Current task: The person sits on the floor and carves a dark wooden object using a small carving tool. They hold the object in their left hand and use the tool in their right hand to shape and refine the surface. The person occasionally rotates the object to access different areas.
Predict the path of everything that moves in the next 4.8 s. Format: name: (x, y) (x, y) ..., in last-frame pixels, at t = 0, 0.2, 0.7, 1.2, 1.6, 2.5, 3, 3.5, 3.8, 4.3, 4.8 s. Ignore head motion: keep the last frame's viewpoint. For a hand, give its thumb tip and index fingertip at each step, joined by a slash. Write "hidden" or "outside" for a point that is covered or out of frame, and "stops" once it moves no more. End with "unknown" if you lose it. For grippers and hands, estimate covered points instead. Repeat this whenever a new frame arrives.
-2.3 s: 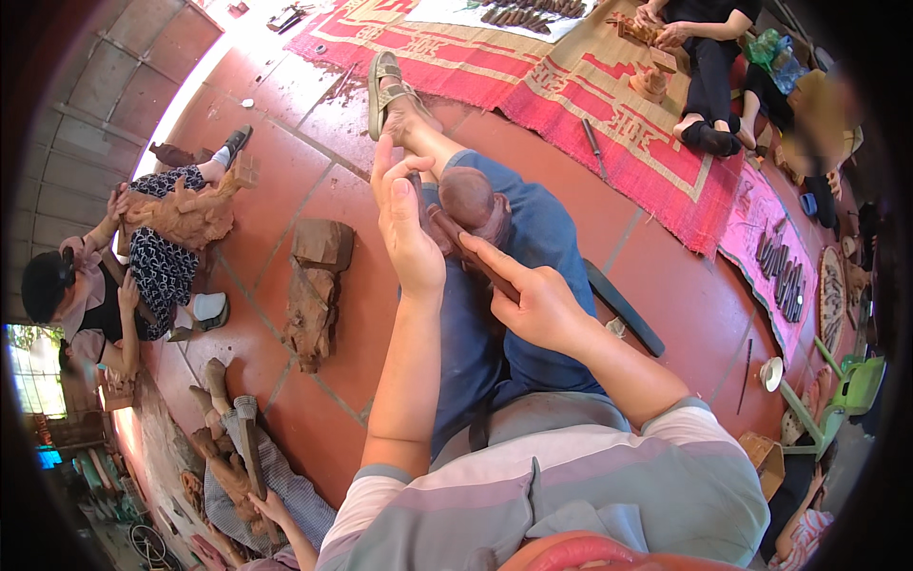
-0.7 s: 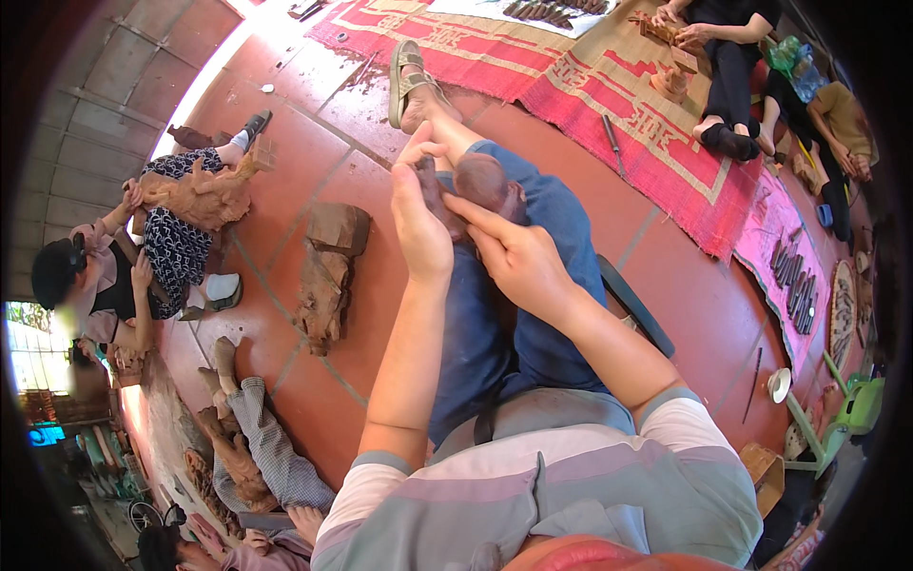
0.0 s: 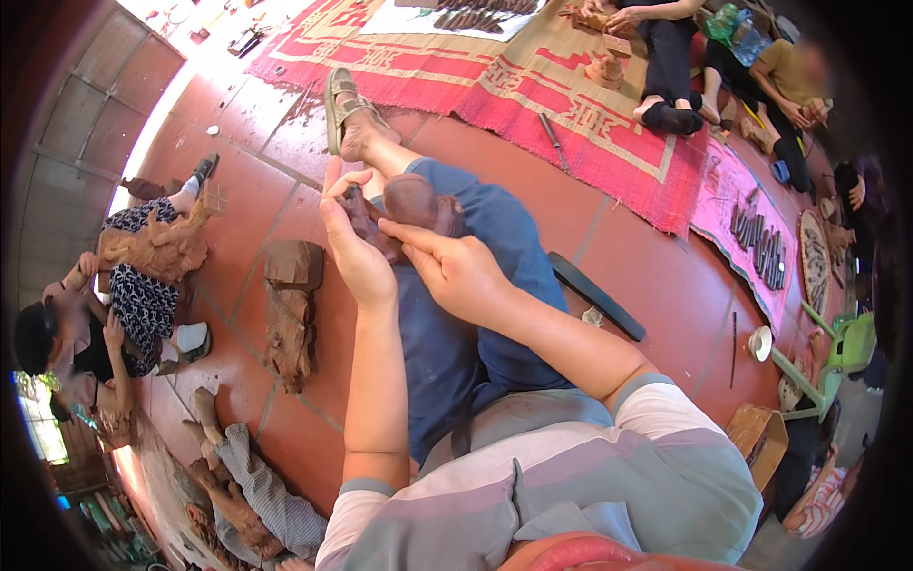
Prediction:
dark wooden carved figurine: (407, 217) (415, 220) (408, 216) (413, 217) (414, 217) (412, 214) (411, 221) (417, 229) (423, 232) (412, 218) (415, 237)
slim brown carving tool: (379, 218) (396, 231) (384, 220) (409, 237) (412, 238) (384, 220) (404, 237) (473, 261) (480, 254) (394, 226) (538, 235)
left hand: (322, 202)/(369, 175) (326, 204)/(370, 177) (325, 203)/(371, 175) (334, 204)/(377, 176) (332, 205)/(373, 177) (329, 203)/(371, 177) (329, 203)/(372, 177) (323, 197)/(369, 168) (324, 201)/(365, 168) (332, 201)/(368, 172) (337, 224)/(366, 179)
right hand: (419, 257)/(400, 230) (432, 268)/(414, 239) (417, 259)/(396, 229) (440, 272)/(418, 241) (440, 275)/(420, 245) (422, 262)/(400, 228) (436, 277)/(416, 246) (509, 290)/(489, 267) (505, 283)/(485, 256) (439, 260)/(417, 234) (554, 267)/(541, 234)

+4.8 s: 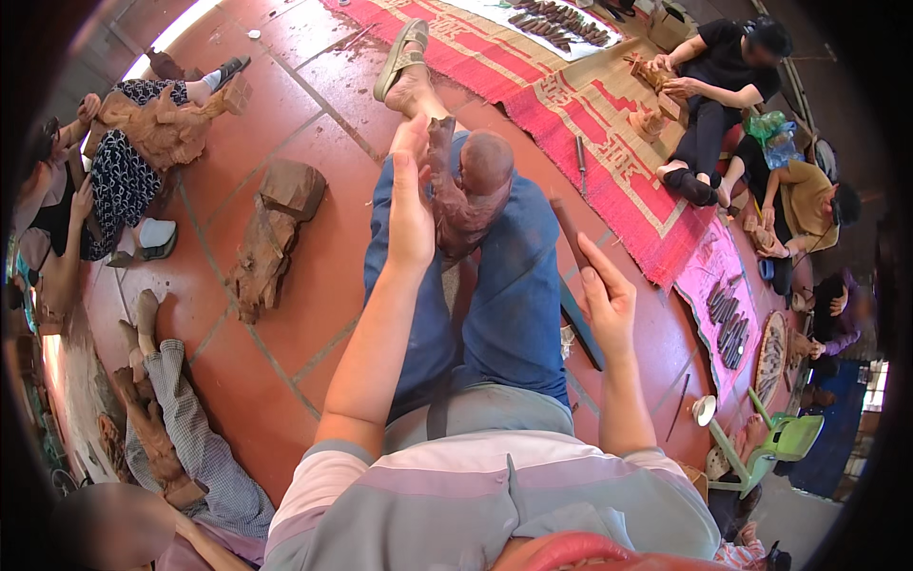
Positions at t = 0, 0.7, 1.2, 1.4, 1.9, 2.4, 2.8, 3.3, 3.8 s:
slim brown carving tool: (571, 237) (618, 273) (501, 200) (545, 227) (509, 206) (503, 211) (486, 206) (604, 253) (577, 218)
left hand: (398, 148)/(436, 121) (532, 369)/(528, 360) (352, 525)/(496, 564) (319, 529)/(479, 567) (349, 556)/(481, 561) (449, 108)/(475, 98) (434, 116)/(468, 119) (428, 107)/(458, 115) (424, 108)/(453, 115)
right hand: (575, 271)/(573, 238) (618, 290)/(613, 270) (515, 225)/(514, 202) (560, 242)/(560, 225) (521, 225)/(522, 205) (525, 227)/(527, 211) (500, 227)/(500, 214) (603, 256)/(601, 247) (581, 233)/(580, 230)

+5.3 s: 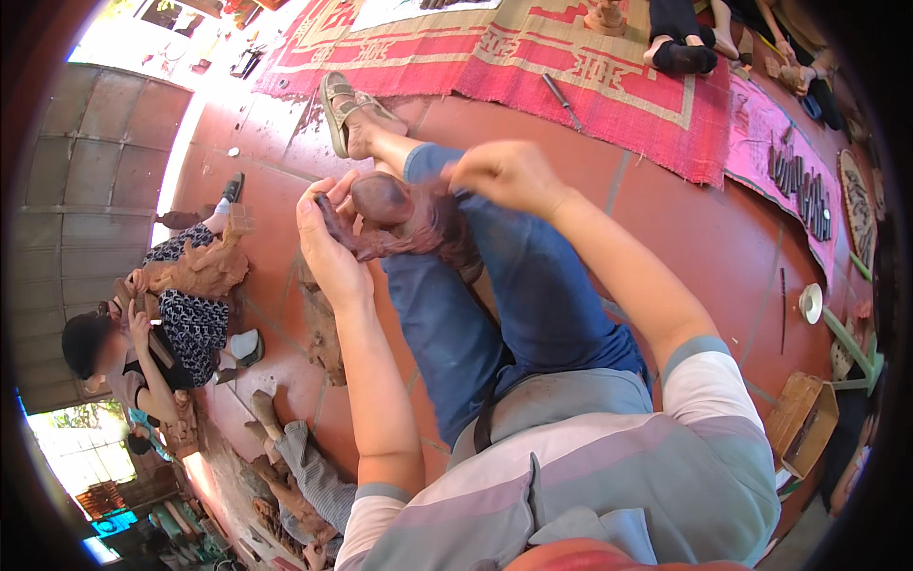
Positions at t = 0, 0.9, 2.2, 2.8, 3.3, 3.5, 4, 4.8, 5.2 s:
dark wooden carved figurine: (401, 220) (398, 223) (453, 184) (456, 188) (410, 224) (400, 222) (412, 225) (401, 229) (420, 227)
slim brown carving tool: (439, 183) (407, 178) hidden hidden (436, 207) (408, 172) (464, 227) (433, 212) (490, 139)
left hand: (300, 204)/(330, 182) (343, 203)/(343, 197) (380, 173)/(381, 168) (376, 174)/(377, 170) (342, 200)/(345, 190) (337, 200)/(342, 191) (335, 197)/(338, 189) (337, 200)/(338, 193) (352, 187)/(357, 179)
right hand: (469, 178)/(464, 172) (432, 203)/(426, 186) (460, 180)/(455, 174) (452, 178)/(450, 168) (454, 235)/(451, 217) (434, 207)/(431, 196) (494, 255)/(480, 238) (443, 236)/(439, 201) (512, 158)/(501, 146)

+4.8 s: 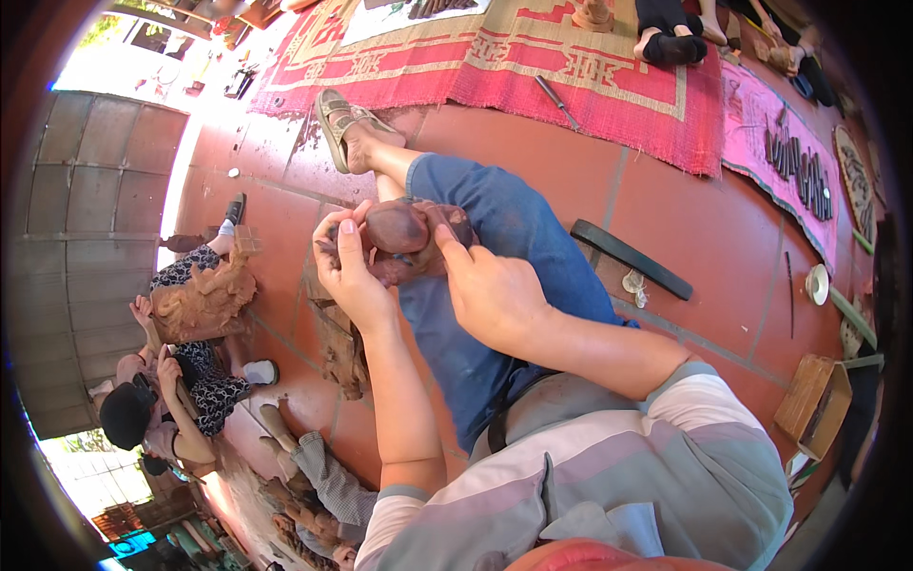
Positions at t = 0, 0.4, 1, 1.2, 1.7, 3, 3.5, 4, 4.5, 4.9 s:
dark wooden carved figurine: (407, 241) (419, 243) (411, 259) (419, 259) (420, 259) (409, 244) (417, 246) (408, 258) (411, 259) (402, 264)
slim brown carving tool: (438, 224) (490, 147) (437, 282) (458, 250) (478, 199) (404, 265) (451, 235) (543, 153) (527, 166) (544, 168)
left hand: (341, 219)/(342, 211) (356, 204)/(360, 196) (360, 202)/(374, 190) (351, 210)/(366, 192) (341, 209)/(354, 191) (322, 207)/(360, 187) (324, 205)/(361, 185) (348, 238)/(332, 203) (388, 228)/(361, 215) (441, 331)/(406, 310)
right hand: (450, 248)/(443, 213) (513, 164)/(501, 153) (471, 260)/(461, 257) (487, 215)/(478, 214) (493, 194)/(486, 194) (434, 251)/(433, 252) (479, 211)/(476, 211) (546, 159)/(546, 151) (532, 152)/(518, 153) (549, 148)/(524, 155)

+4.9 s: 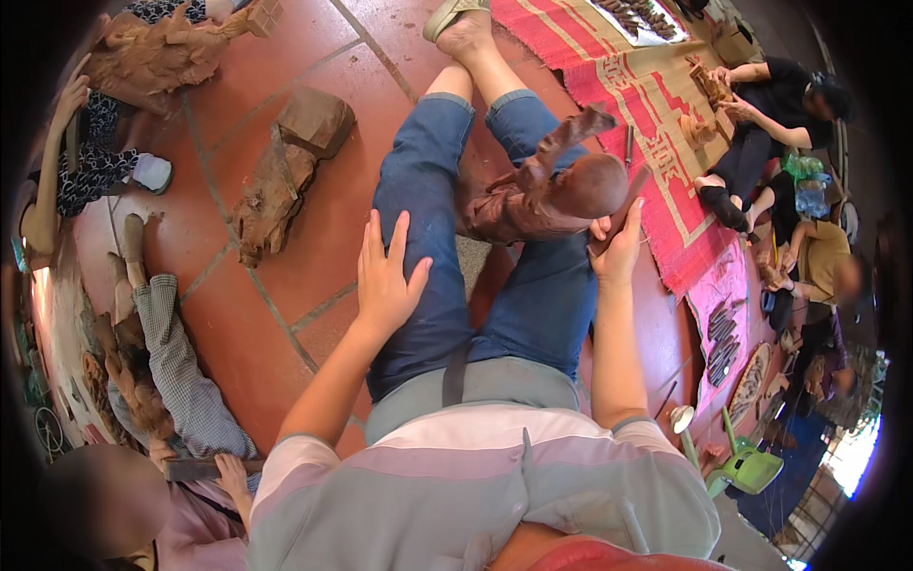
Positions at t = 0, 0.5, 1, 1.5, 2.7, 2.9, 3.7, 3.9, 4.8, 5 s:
dark wooden carved figurine: (542, 198) (522, 192) (540, 192) (530, 189) (542, 179) (555, 189) (545, 198) (560, 198) (533, 187) (536, 191)
slim brown carving tool: (623, 206) (606, 213) (585, 222) (562, 232) (499, 179) (516, 200) (577, 282) (582, 251) (527, 229) (563, 254)
left hand: (424, 258)/(404, 213) (535, 270)/(510, 215) (496, 177)/(533, 172) (460, 148)/(496, 162) (469, 151)/(501, 137) (481, 154)/(506, 140) (466, 141)/(483, 84) (504, 92)/(521, 68) (489, 93)/(508, 74) (493, 97)/(512, 77)
right hand: (644, 200)/(615, 182) (611, 185)/(599, 172) (606, 193)/(590, 183) (566, 209)/(554, 193) (523, 225)/(513, 192) (542, 246)/(531, 214) (578, 302)/(582, 278) (579, 279)/(582, 251) (533, 275)/(536, 250) (552, 276)/(572, 250)

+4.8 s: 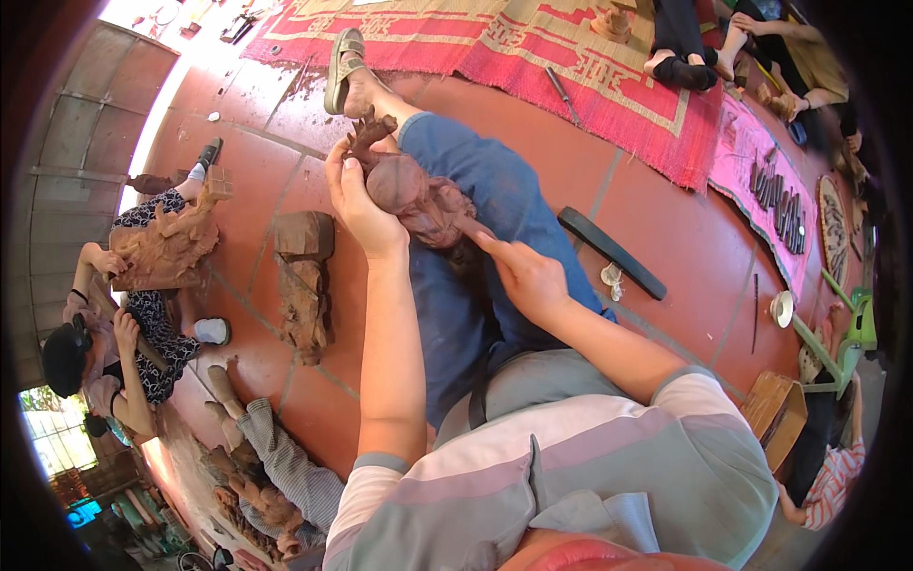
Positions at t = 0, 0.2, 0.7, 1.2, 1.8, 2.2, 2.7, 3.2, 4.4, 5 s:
dark wooden carved figurine: (418, 201) (423, 202) (400, 198) (394, 204) (394, 202) (398, 202) (398, 202) (394, 193) (393, 202) (400, 201)
slim brown carving tool: (472, 228) (505, 231) (422, 183) (415, 187) (414, 187) (413, 190) (414, 187) (406, 153) (398, 156) (422, 196)
left hand: (346, 162)/(354, 137) (351, 162)/(358, 136) (343, 181)/(314, 165) (362, 179)/(313, 166) (354, 183)/(312, 166) (398, 181)/(296, 179) (379, 175)/(307, 168) (401, 168)/(320, 159) (374, 178)/(302, 165) (378, 179)/(308, 161)
right hand: (504, 263)/(489, 241) (511, 255)/(509, 223) (439, 200)/(438, 182) (430, 204)/(427, 190) (434, 198)/(431, 187) (433, 202)/(429, 187) (430, 199)/(427, 182) (431, 172)/(425, 154) (421, 178)/(418, 161) (439, 209)/(437, 192)

